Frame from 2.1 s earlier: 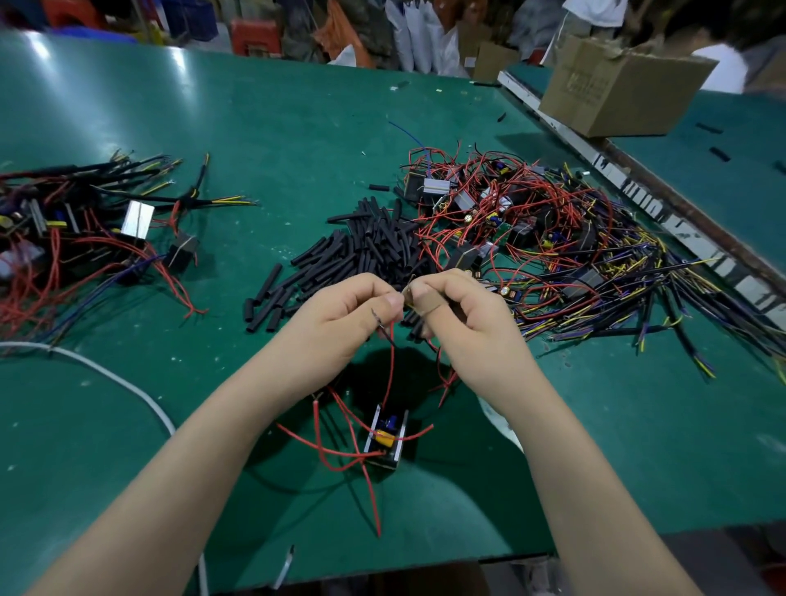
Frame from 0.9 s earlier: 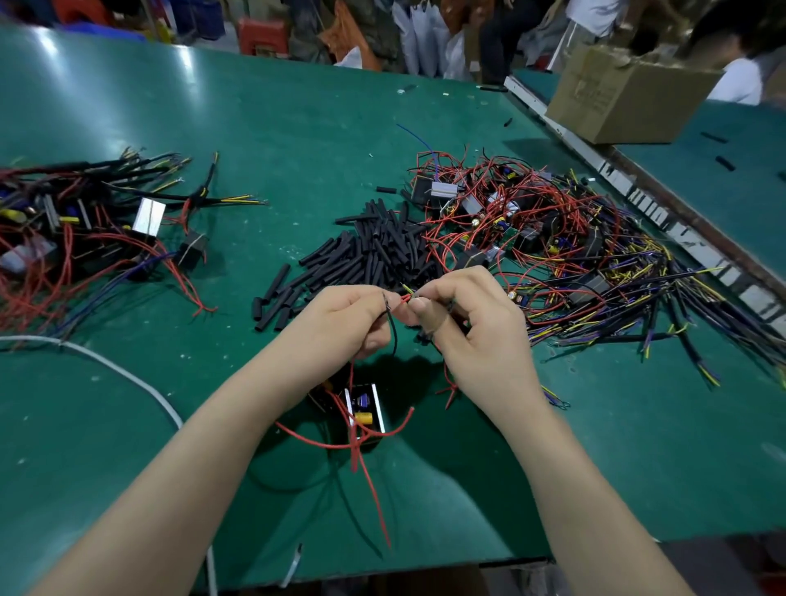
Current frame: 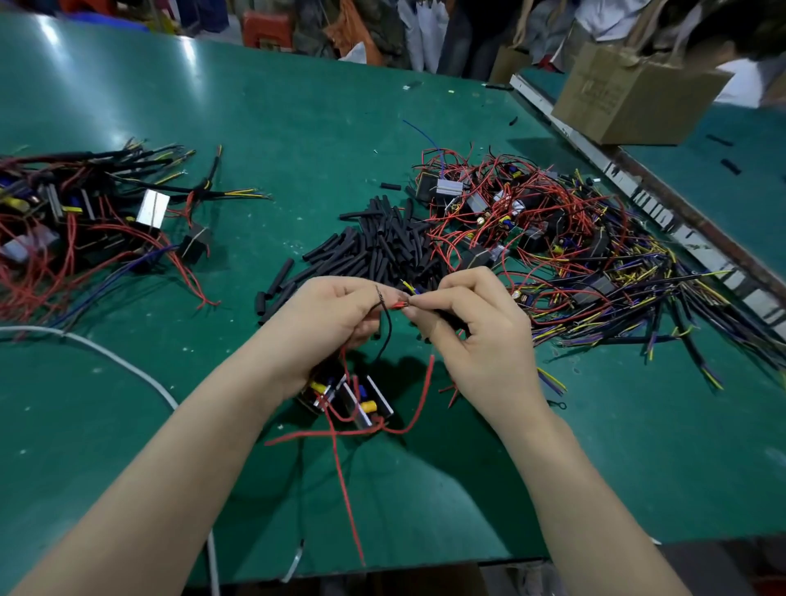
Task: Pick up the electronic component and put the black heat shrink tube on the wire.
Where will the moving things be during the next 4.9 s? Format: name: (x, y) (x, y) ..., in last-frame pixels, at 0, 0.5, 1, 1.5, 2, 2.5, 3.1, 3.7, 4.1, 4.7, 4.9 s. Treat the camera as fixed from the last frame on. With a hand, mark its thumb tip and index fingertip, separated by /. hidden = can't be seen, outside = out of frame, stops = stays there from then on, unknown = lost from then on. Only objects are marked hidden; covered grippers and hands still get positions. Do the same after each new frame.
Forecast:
electronic component with red wires: (350, 399) (327, 402) (331, 393) (335, 399) (336, 397) (343, 403) (340, 400) (340, 398) (346, 404) (337, 400) (332, 406)
black cable with yellow and purple leads: (454, 322) (454, 329) (448, 344) (452, 339) (457, 321) (461, 321) (464, 324) (447, 322) (445, 323) (460, 326) (455, 325)
left hand: (396, 293)/(413, 309) (404, 309)/(435, 296) (383, 293)/(428, 268) (411, 292)/(424, 280) (402, 287)/(403, 297) (412, 298)/(419, 308) (397, 279)/(401, 316) (391, 286)/(395, 313) (400, 299)/(411, 314) (404, 295)/(411, 298) (406, 298)/(405, 302)
right hand: (416, 304)/(416, 296) (411, 316)/(413, 322) (421, 299)/(400, 315) (427, 280)/(414, 306) (403, 314)/(419, 319) (421, 306)/(434, 307) (426, 298)/(418, 306) (410, 310)/(417, 310) (413, 302)/(417, 304) (419, 306)/(415, 310) (414, 310)/(415, 307)

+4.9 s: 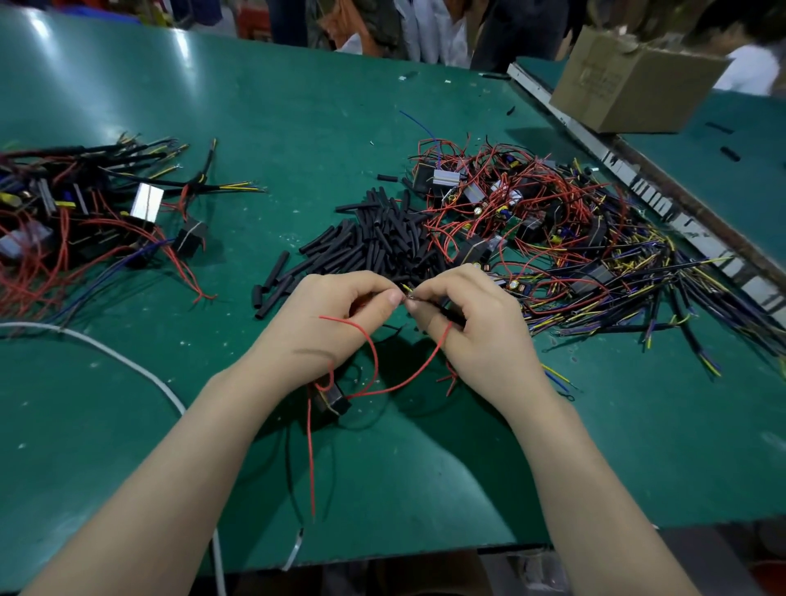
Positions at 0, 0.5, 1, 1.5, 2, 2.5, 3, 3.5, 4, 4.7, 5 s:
left hand: (402, 287)/(402, 293) (400, 292)/(413, 290) (399, 295)/(409, 308) (398, 297)/(407, 307) (396, 295)/(399, 305) (399, 303)/(399, 312) (383, 273)/(390, 296) (335, 229)/(357, 262) (395, 298)/(392, 311) (401, 306)/(398, 306) (385, 287)/(384, 299)
right hand: (412, 300)/(413, 297) (411, 295)/(411, 293) (418, 299)/(408, 292) (418, 283)/(408, 297) (403, 308)/(403, 301) (415, 301)/(414, 300) (410, 308)/(410, 301) (417, 301)/(421, 304) (413, 306)/(411, 294) (416, 289)/(415, 297) (411, 300)/(409, 294)

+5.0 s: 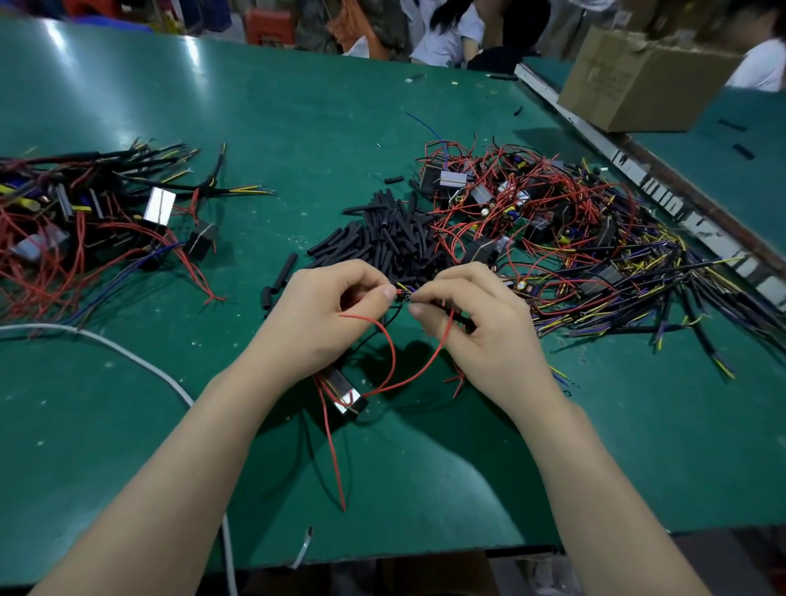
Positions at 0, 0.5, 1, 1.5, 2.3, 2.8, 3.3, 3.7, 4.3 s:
electronic component with red wires: (341, 391) (344, 392) (325, 393) (325, 388) (336, 399) (331, 407) (326, 402) (326, 380) (301, 355)
black cable with yellow and purple leads: (464, 321) (462, 320) (459, 325) (457, 318) (474, 311) (472, 327) (461, 325) (461, 317) (580, 285)
left hand: (393, 289)/(392, 301) (406, 297)/(407, 306) (400, 293)/(401, 293) (402, 300)/(406, 308) (413, 311)/(428, 316) (409, 311)/(421, 319) (396, 298)/(400, 321) (412, 303)/(397, 291) (350, 250)/(357, 274)
right hand: (419, 301)/(417, 296) (414, 303)/(410, 291) (414, 325)/(406, 318) (422, 308)/(411, 279) (443, 292)/(444, 297) (425, 298)/(424, 294) (415, 306)/(410, 290) (425, 300)/(412, 291) (563, 250)/(555, 246)

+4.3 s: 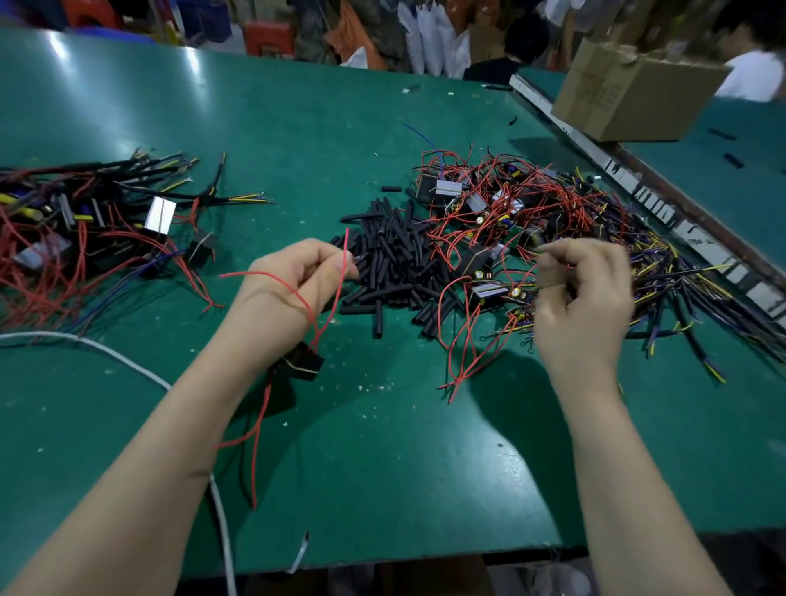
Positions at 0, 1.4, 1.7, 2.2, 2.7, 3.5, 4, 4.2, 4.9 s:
electronic component with red wires: (298, 361) (306, 387) (308, 390) (309, 392) (309, 391) (310, 401) (325, 381) (325, 385) (370, 353)
black cable with yellow and purple leads: (570, 292) (547, 359) stops
black heat shrink tube: hidden (424, 250) (408, 256) (408, 261) (405, 267) (395, 275) (377, 288) (352, 319) (384, 292)
left hand: (347, 258)/(354, 282) (379, 282)/(380, 280) (380, 288)/(381, 283) (379, 289)/(381, 283) (379, 291)/(381, 284) (376, 296)/(372, 289) (310, 227)/(308, 213) (287, 235)/(307, 228) (378, 324)/(380, 300)
right hand: (555, 258)/(547, 254) (444, 229)/(457, 207) (424, 237)/(435, 222) (430, 236)/(435, 222) (426, 237)/(430, 216) (408, 247)/(419, 236) (387, 262)/(408, 244) (352, 301)/(372, 275) (397, 265)/(421, 240)

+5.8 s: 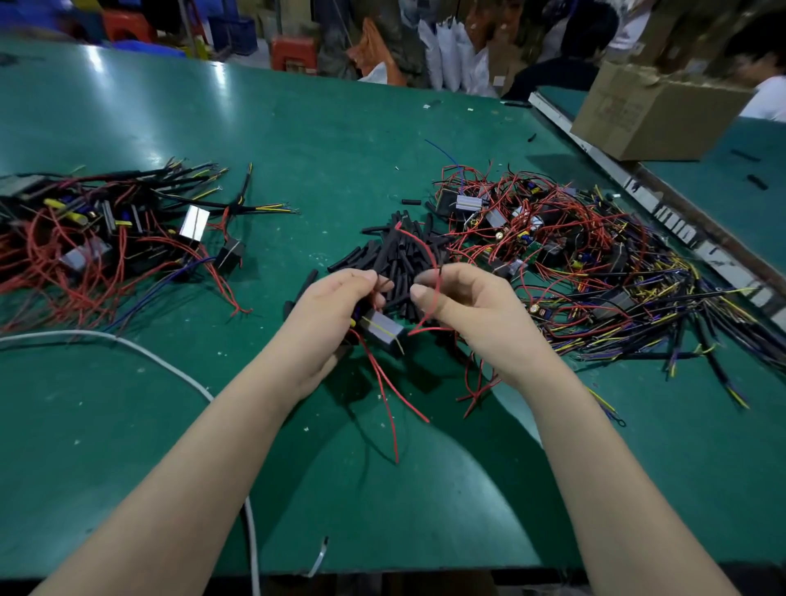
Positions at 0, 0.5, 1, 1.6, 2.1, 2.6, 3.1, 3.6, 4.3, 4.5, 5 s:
electronic component with red wires: (381, 328) (389, 345) (386, 334) (380, 329) (412, 346) (431, 340) (434, 337) (445, 342) (423, 364) (427, 365) (431, 365)
black heat shrink tube: (400, 299) (412, 295) (391, 290) (362, 283) (407, 285) (405, 315) (419, 319) (434, 326) (459, 335) (440, 311) (411, 305)
left hand: (373, 272)/(392, 282) (386, 285)/(408, 291) (390, 278)/(391, 288) (375, 268)/(357, 296) (418, 309)/(412, 279) (404, 304)/(413, 297) (411, 302)/(407, 308) (421, 309)/(423, 307) (440, 339)/(439, 329) (422, 325)/(425, 328) (403, 325)/(396, 328)
right hand: (412, 288)/(415, 278) (434, 262)/(432, 277) (437, 265)/(436, 273) (429, 266)/(424, 280) (451, 267)/(448, 266) (470, 243)/(467, 249) (460, 246)/(457, 254) (464, 243)/(460, 250) (439, 268)/(434, 273) (439, 276)/(439, 273) (417, 282)/(407, 279)

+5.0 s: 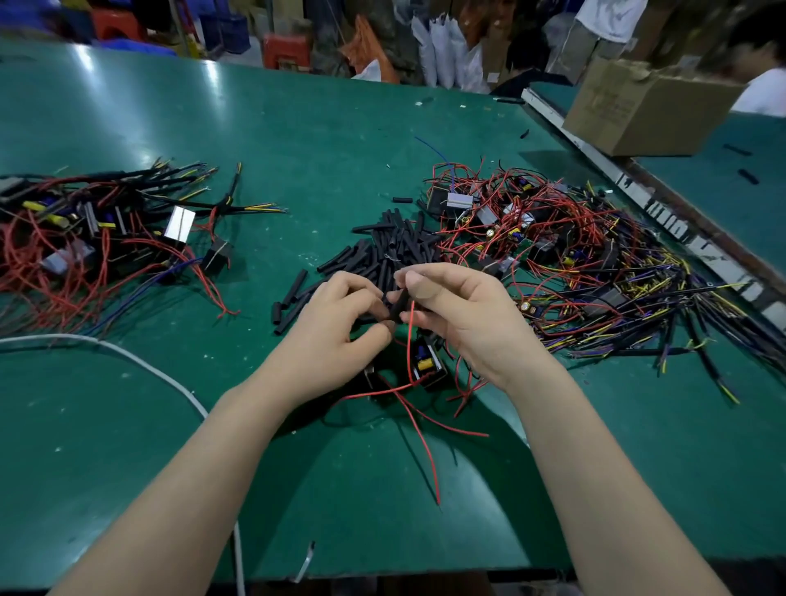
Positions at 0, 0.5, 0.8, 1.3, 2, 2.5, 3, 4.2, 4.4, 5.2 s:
electronic component with red wires: (421, 362) (408, 380) (395, 390) (395, 403) (358, 380) (366, 387) (367, 394) (379, 384) (378, 375) (384, 371)
black heat shrink tube: (400, 302) (402, 309) (378, 320) (393, 308) (351, 290) (372, 300) (381, 302) (374, 300) (371, 299) (353, 281)
black heat shrink tube: hidden hidden hidden hidden hidden (445, 247) (420, 262) (436, 250) (436, 249) (413, 266)
left hand: (393, 323)/(386, 326) (403, 330)/(395, 328) (413, 320)/(417, 314) (414, 304)/(414, 343) (368, 282)/(382, 316) (386, 293)/(413, 313) (400, 293)/(406, 334) (400, 310)/(405, 330) (395, 298)/(403, 321) (373, 272)/(392, 294)
right hand: (406, 279)/(395, 276) (404, 270)/(412, 279) (374, 282)/(384, 288) (391, 271)/(389, 277) (394, 301)/(388, 278) (437, 251)/(439, 249) (418, 253)/(433, 242) (409, 259)/(449, 236) (409, 256)/(441, 234) (376, 282)/(415, 251)

